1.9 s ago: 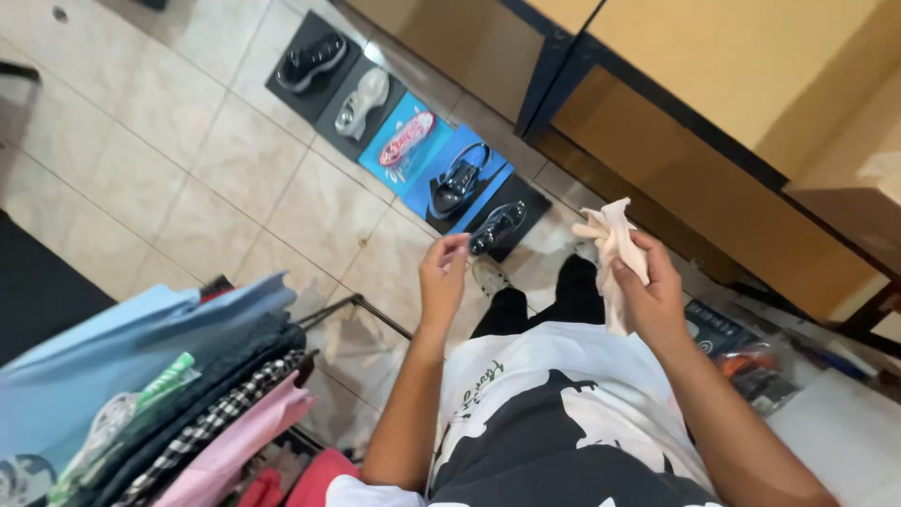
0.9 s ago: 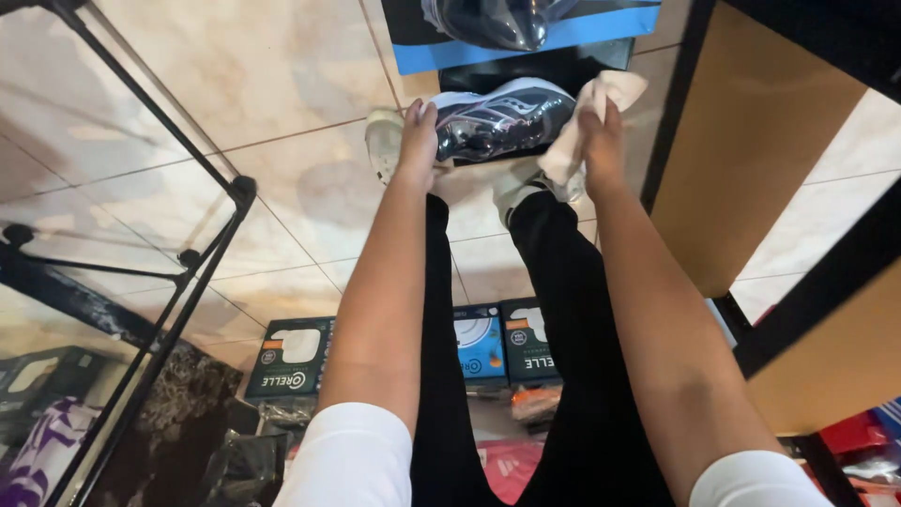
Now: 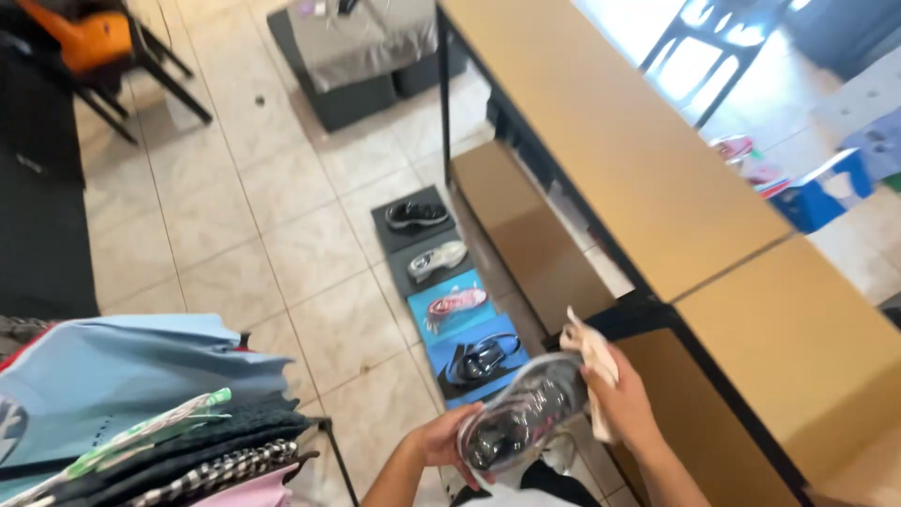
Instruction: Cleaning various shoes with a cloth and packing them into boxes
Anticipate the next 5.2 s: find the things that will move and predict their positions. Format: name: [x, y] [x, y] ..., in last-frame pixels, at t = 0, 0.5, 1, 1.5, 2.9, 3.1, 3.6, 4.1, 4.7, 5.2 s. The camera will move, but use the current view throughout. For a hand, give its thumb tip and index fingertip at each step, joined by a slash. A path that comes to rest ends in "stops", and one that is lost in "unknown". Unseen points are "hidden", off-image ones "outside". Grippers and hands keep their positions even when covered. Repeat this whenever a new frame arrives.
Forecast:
peach cleaning cloth: [593, 362] [744, 385] [617, 367] [544, 327] [560, 243] [649, 234] [664, 238] [578, 237] [631, 219] [590, 229]
plastic-wrapped black and pink sneaker: [524, 414] [584, 373] [631, 281] [597, 259] [557, 337] [558, 324] [553, 318] [538, 334] [556, 326] [541, 309]
left hand: [483, 407]/[505, 437] [529, 419]/[609, 433] [581, 298]/[621, 303] [559, 321]/[570, 300] [519, 340]/[546, 337] [510, 345]/[549, 340] [497, 328]/[544, 333] [503, 318]/[542, 334] [527, 327]/[546, 338] [512, 310]/[531, 312]
right hand: [586, 371]/[588, 348] [800, 410]/[736, 328] [582, 414]/[585, 364] [521, 364]/[510, 318] [545, 278]/[549, 229] [643, 239]/[634, 229] [645, 259]/[633, 267] [578, 290]/[573, 229] [597, 236]/[642, 201] [574, 258]/[620, 199]

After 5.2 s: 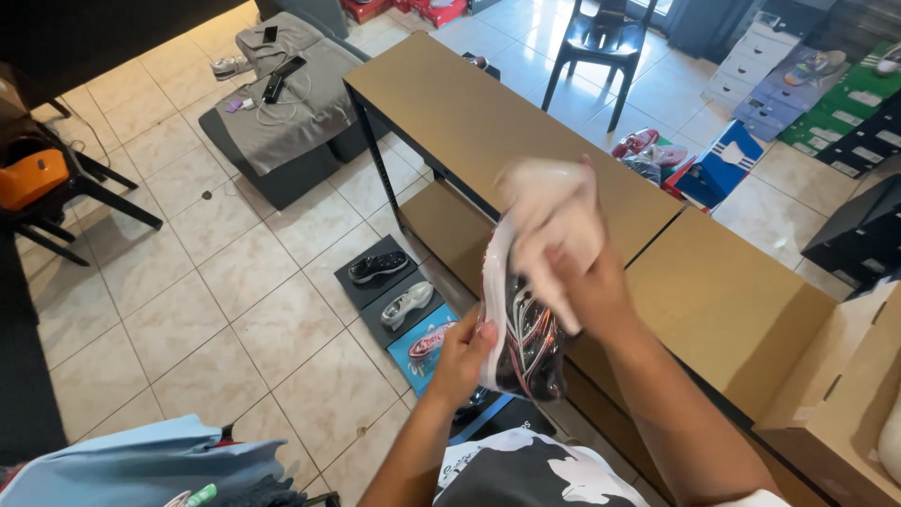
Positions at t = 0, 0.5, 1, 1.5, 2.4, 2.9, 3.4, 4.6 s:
peach cleaning cloth: [552, 225] [535, 283] [535, 257] [576, 289] [554, 206] [647, 253] [565, 218] [551, 299]
plastic-wrapped black and pink sneaker: [524, 310] [464, 237] [463, 213] [451, 246] [503, 287] [544, 292] [495, 324] [512, 255]
left hand: [497, 319]/[514, 312] [448, 283]/[479, 271] [476, 296]/[463, 257] [434, 297]/[446, 262] [467, 302]/[523, 312] [414, 321]/[461, 282] [440, 335]/[458, 300] [451, 290]/[451, 263]
right hand: [544, 258]/[573, 189] [529, 324]/[528, 301] [490, 318]/[516, 267] [529, 318]/[542, 308] [559, 185]/[542, 194] [587, 214]/[572, 233] [574, 237]/[582, 202] [541, 347]/[545, 292]

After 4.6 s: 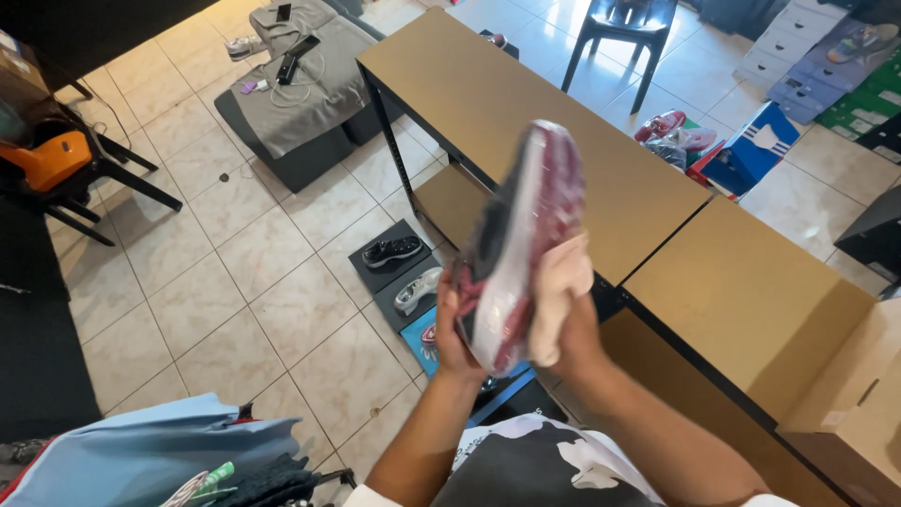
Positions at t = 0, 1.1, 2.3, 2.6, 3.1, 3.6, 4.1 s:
peach cleaning cloth: [559, 292] [556, 174] [580, 252] [540, 276] [474, 260] [468, 249] [490, 269]
plastic-wrapped black and pink sneaker: [518, 246] [496, 271] [530, 256] [481, 282] [457, 285] [438, 249] [420, 213]
left hand: [453, 282]/[454, 255] [497, 336]/[482, 313] [432, 308]/[424, 246] [452, 277]/[484, 259] [483, 293]/[469, 261] [476, 299]/[474, 264] [411, 273]/[399, 241]
right hand: [547, 340]/[552, 283] [550, 190]/[558, 195] [557, 238]/[537, 225] [521, 324]/[514, 294] [472, 323]/[481, 248] [458, 298]/[468, 232] [481, 337]/[495, 279]

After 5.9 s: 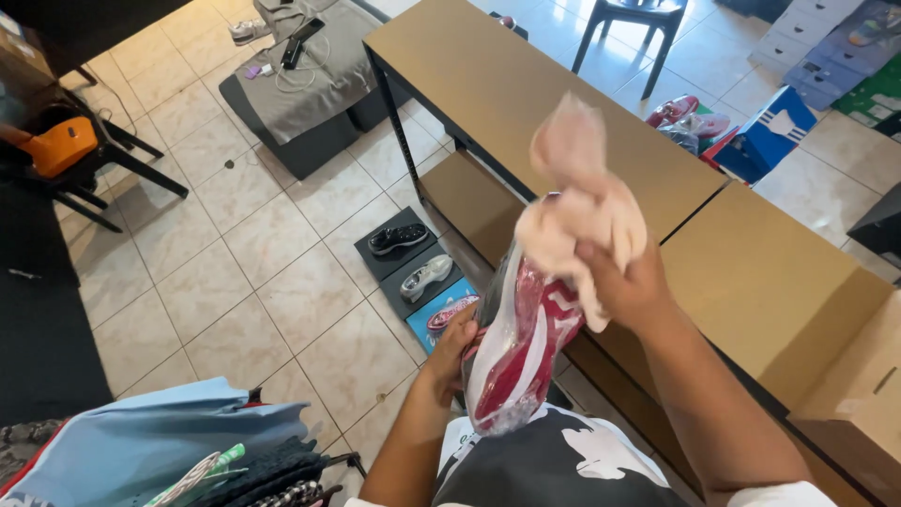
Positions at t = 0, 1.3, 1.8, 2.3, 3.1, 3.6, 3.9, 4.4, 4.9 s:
peach cleaning cloth: [581, 211] [674, 253] [676, 292] [581, 327] [602, 209] [699, 337] [791, 347] [848, 364] [814, 350]
plastic-wrapped black and pink sneaker: [517, 338] [586, 284] [625, 263] [559, 262] [564, 302] [665, 281] [770, 295] [836, 302] [801, 279]
left hand: [480, 318]/[510, 295] [551, 351]/[530, 280] [580, 357]/[552, 280] [514, 292]/[521, 265] [527, 328]/[522, 288] [616, 292]/[627, 273] [720, 320]/[718, 280] [811, 359]/[779, 293] [784, 341]/[751, 279]
right hand: [574, 257]/[581, 196] [651, 226]/[653, 203] [680, 264]/[670, 230] [548, 408]/[582, 327] [582, 261]/[603, 200] [679, 340]/[665, 321] [760, 351]/[763, 335] [821, 389]/[853, 360] [793, 378]/[827, 341]

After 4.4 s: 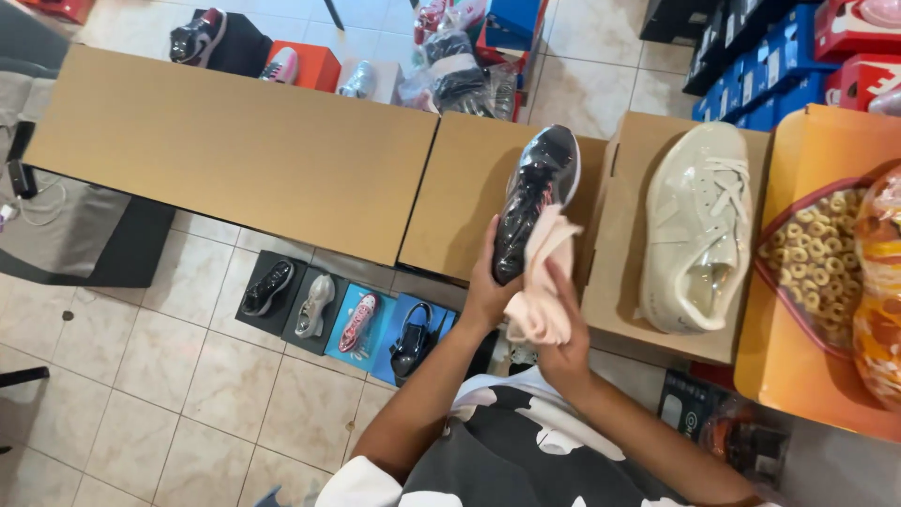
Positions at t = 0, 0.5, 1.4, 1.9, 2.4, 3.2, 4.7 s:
peach cleaning cloth: [543, 277] [521, 273] [464, 278] [429, 347] [413, 354] [404, 343] [600, 223]
plastic-wrapped black and pink sneaker: [535, 201] [510, 187] [371, 177] [401, 131] stops
black Saucony shoebox: [422, 376] [422, 376] [422, 376] [422, 376] [422, 376] [348, 399] [430, 294]
left hand: [537, 270]/[496, 213] [523, 255]/[479, 204] [363, 225]/[335, 175] [281, 332]/[263, 311] [371, 417]/[366, 417] [379, 400]/[371, 411] [407, 347]/[372, 314]
right hand: [533, 315]/[546, 272] [520, 307]/[523, 263] [464, 309]/[452, 249] [448, 366]/[439, 346] [411, 354]/[413, 345] [393, 358]/[397, 335] [575, 265]/[614, 202]

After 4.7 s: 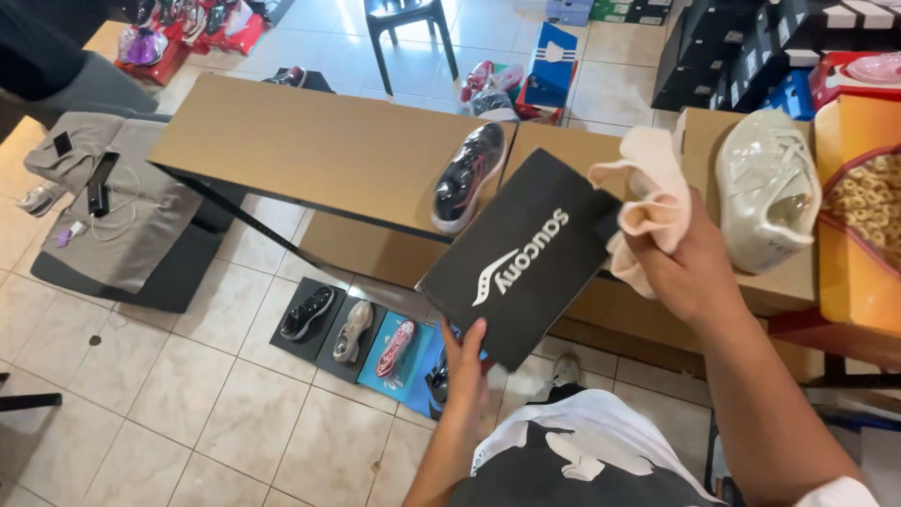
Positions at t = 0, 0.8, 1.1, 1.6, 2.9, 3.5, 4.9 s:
peach cleaning cloth: [648, 201] [613, 152] [578, 158] [560, 139] [619, 117] [583, 136] [609, 203]
black Saucony shoebox: [521, 258] [573, 180] [563, 173] stops
left hand: [485, 318]/[447, 303] [560, 253]/[516, 212] [532, 215]/[527, 200] [521, 241]/[520, 200] [523, 238]/[519, 191] [525, 243]/[480, 182] [571, 156]/[570, 133]
right hand: [632, 227]/[655, 191] [623, 151]/[624, 127] [528, 205]/[524, 163] [506, 160]/[508, 139] [578, 143]/[582, 135] [531, 145]/[553, 112] [629, 159]/[636, 169]

